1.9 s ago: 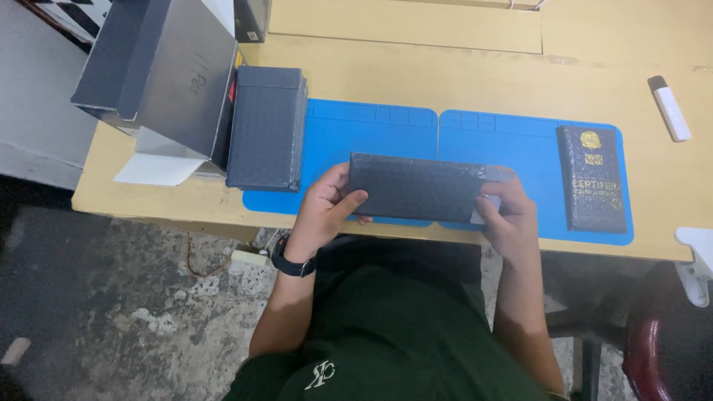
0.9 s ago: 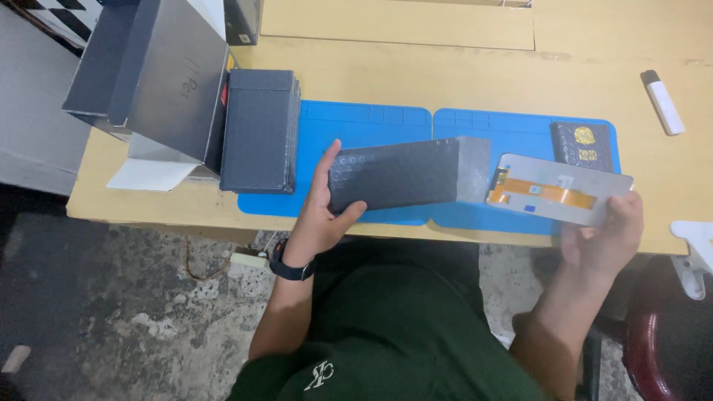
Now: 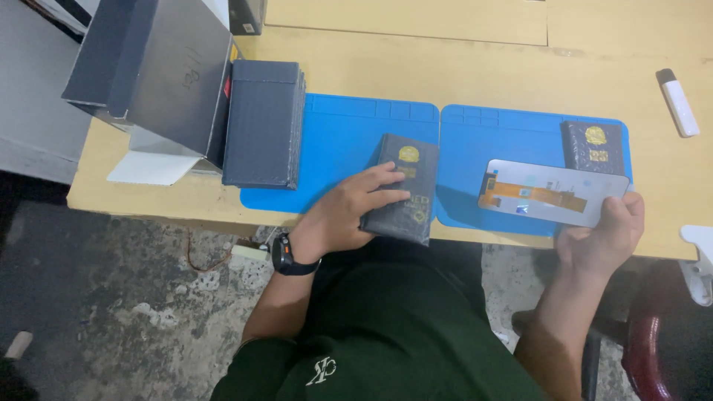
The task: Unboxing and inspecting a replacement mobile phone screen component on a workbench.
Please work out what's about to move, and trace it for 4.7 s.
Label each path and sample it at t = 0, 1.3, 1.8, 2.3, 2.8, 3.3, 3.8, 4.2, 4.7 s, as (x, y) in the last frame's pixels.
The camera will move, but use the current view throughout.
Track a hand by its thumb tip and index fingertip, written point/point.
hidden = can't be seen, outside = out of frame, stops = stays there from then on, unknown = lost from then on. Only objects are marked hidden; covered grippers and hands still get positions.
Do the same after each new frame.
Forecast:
black bubble-wrap pouch with gold print: (402, 188) (405, 152) (405, 152) (405, 152) (405, 152) (405, 152) (405, 152) (407, 159) (435, 151)
phone screen with orange flex cable: (553, 193) (423, 193) (400, 159) (400, 157) (398, 155) (394, 148) (363, 142) (369, 142) (385, 148)
left hand: (386, 229)/(407, 195) (416, 228)/(427, 189) (395, 194)/(393, 158) (399, 196)/(395, 155) (407, 200)/(397, 159) (388, 184)/(386, 139) (371, 176)/(348, 124) (386, 207)/(347, 122) (387, 190)/(367, 132)
right hand: (608, 198)/(609, 207) (456, 143)/(433, 138) (425, 183)/(434, 169) (416, 185)/(423, 177) (409, 193)/(415, 191) (413, 208)/(419, 202) (418, 232)/(412, 223) (412, 210)/(406, 206) (402, 208)/(390, 217)

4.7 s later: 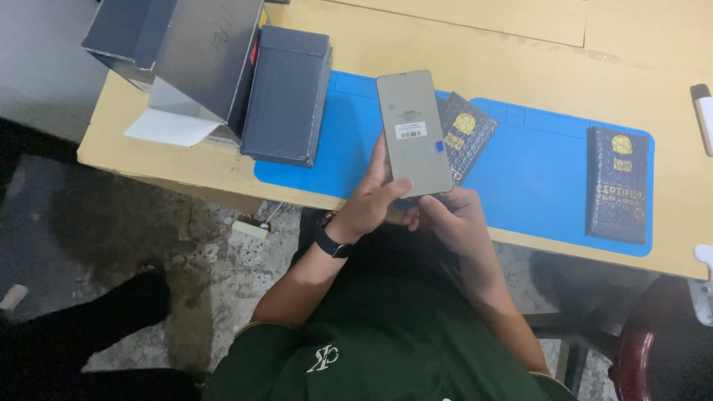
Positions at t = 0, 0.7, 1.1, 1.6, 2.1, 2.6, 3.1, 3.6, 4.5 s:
phone screen with orange flex cable: (413, 134) (416, 136) (424, 128) (422, 119) (427, 121) (422, 119) (426, 122) (426, 122) (401, 105)
left hand: (410, 177)/(396, 115) (418, 182)/(397, 117) (412, 171)/(408, 117) (406, 167)/(401, 119) (410, 169)/(409, 124) (409, 165)/(407, 120) (407, 164)/(407, 119) (409, 167)/(404, 116) (401, 162)/(384, 111)
right hand: (424, 198)/(410, 205) (413, 200)/(409, 204) (424, 196)/(414, 201) (443, 190)/(415, 188) (442, 195)/(415, 185) (436, 191)/(413, 199) (425, 194)/(416, 206) (418, 193)/(416, 204) (424, 190)/(409, 195)

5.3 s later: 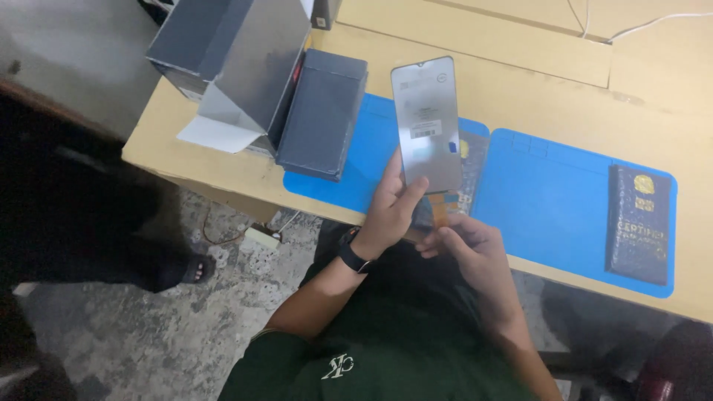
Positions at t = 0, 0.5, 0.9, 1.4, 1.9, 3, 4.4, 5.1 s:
phone screen with orange flex cable: (428, 127) (432, 129) (447, 141) (446, 144) (450, 146) (450, 148) (450, 149) (461, 155)
left hand: (427, 181)/(414, 134) (429, 185)/(416, 137) (427, 187)/(427, 146) (427, 195)/(424, 150) (434, 200)/(427, 149) (433, 202)/(428, 152) (433, 203)/(431, 152) (439, 211)/(438, 157)
right hand: (441, 229)/(430, 227) (450, 279)/(460, 234) (463, 246)/(457, 234) (438, 223)/(445, 204) (440, 219)/(445, 207) (485, 205)/(484, 187) (452, 196)/(482, 157) (465, 190)/(471, 186)

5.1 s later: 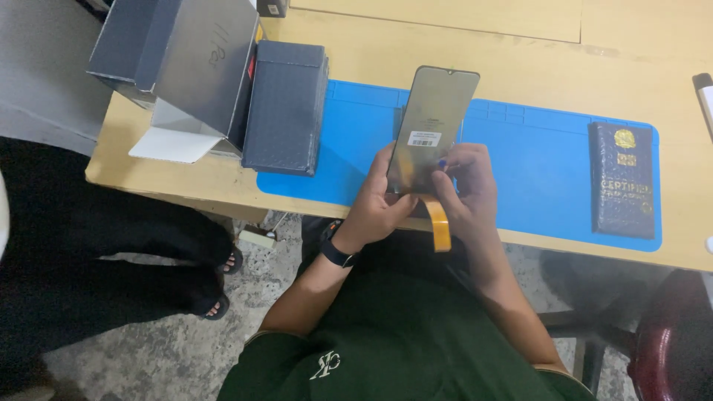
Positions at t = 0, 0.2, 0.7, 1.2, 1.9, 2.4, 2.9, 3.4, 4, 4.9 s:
phone screen with orange flex cable: (430, 133) (435, 136) (434, 135) (435, 138) (421, 127) (423, 127) (435, 133) (430, 133) (432, 135) (397, 115)
left hand: (415, 193)/(407, 138) (413, 196)/(410, 137) (413, 195)/(409, 140) (418, 186)/(414, 146) (412, 177)/(401, 133) (411, 176)/(401, 134) (419, 182)/(414, 139) (419, 181)/(409, 137) (420, 183)/(414, 141) (402, 169)/(385, 124)
right hand: (438, 168)/(444, 163) (438, 169)/(446, 163) (442, 167)/(447, 167) (425, 188)/(428, 181) (416, 161)/(471, 102) (428, 151)/(432, 126) (441, 151)/(442, 144) (430, 156)/(440, 138) (446, 151)/(441, 141) (392, 196)/(435, 120)

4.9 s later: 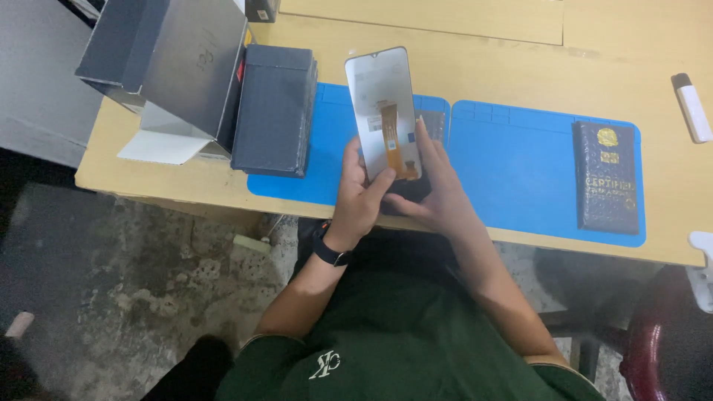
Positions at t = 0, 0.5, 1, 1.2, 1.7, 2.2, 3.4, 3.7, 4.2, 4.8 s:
phone screen with orange flex cable: (383, 116) (390, 118) (392, 124) (399, 131) (402, 134) (402, 136) (408, 153) (413, 159) (424, 169) (429, 175)
left hand: (389, 168)/(372, 125) (400, 166)/(382, 129) (397, 175)/(381, 134) (402, 179)/(387, 137) (408, 186)/(395, 144) (415, 189)/(396, 149) (404, 209)/(394, 143) (408, 216)/(404, 142) (418, 223)/(414, 142) (416, 226)/(415, 150)
right hand: (380, 195)/(420, 120) (390, 188)/(425, 120) (399, 194)/(424, 128) (409, 200)/(428, 137) (399, 210)/(437, 139) (403, 207)/(444, 140) (417, 226)/(415, 226) (418, 213)/(415, 212) (442, 152)/(437, 154) (468, 146)/(445, 125)

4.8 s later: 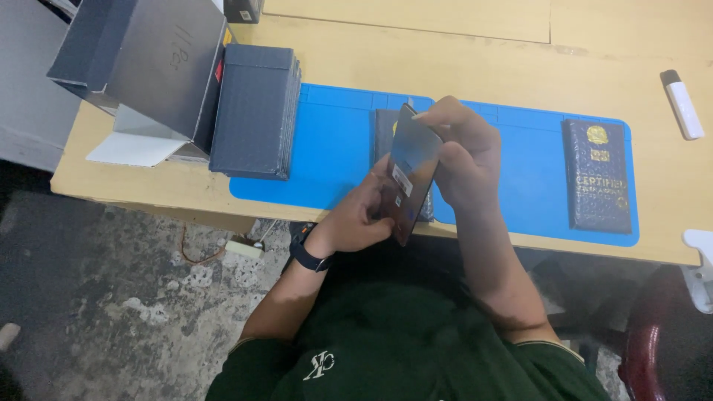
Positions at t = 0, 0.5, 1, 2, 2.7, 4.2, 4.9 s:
phone screen with orange flex cable: (410, 173) (408, 164) (405, 141) (405, 161) (409, 166) (407, 175) (441, 154)
left hand: (399, 226)/(396, 147) (398, 212)/(390, 139) (410, 194)/(386, 127) (413, 232)/(434, 234) (426, 239)/(442, 235) (402, 190)/(417, 184) (374, 202)/(391, 182)
right hand: (447, 140)/(424, 119) (441, 134)/(442, 114) (411, 152)/(443, 99) (410, 170)/(405, 122) (413, 181)/(406, 125) (410, 182)/(416, 126) (439, 159)/(442, 131)

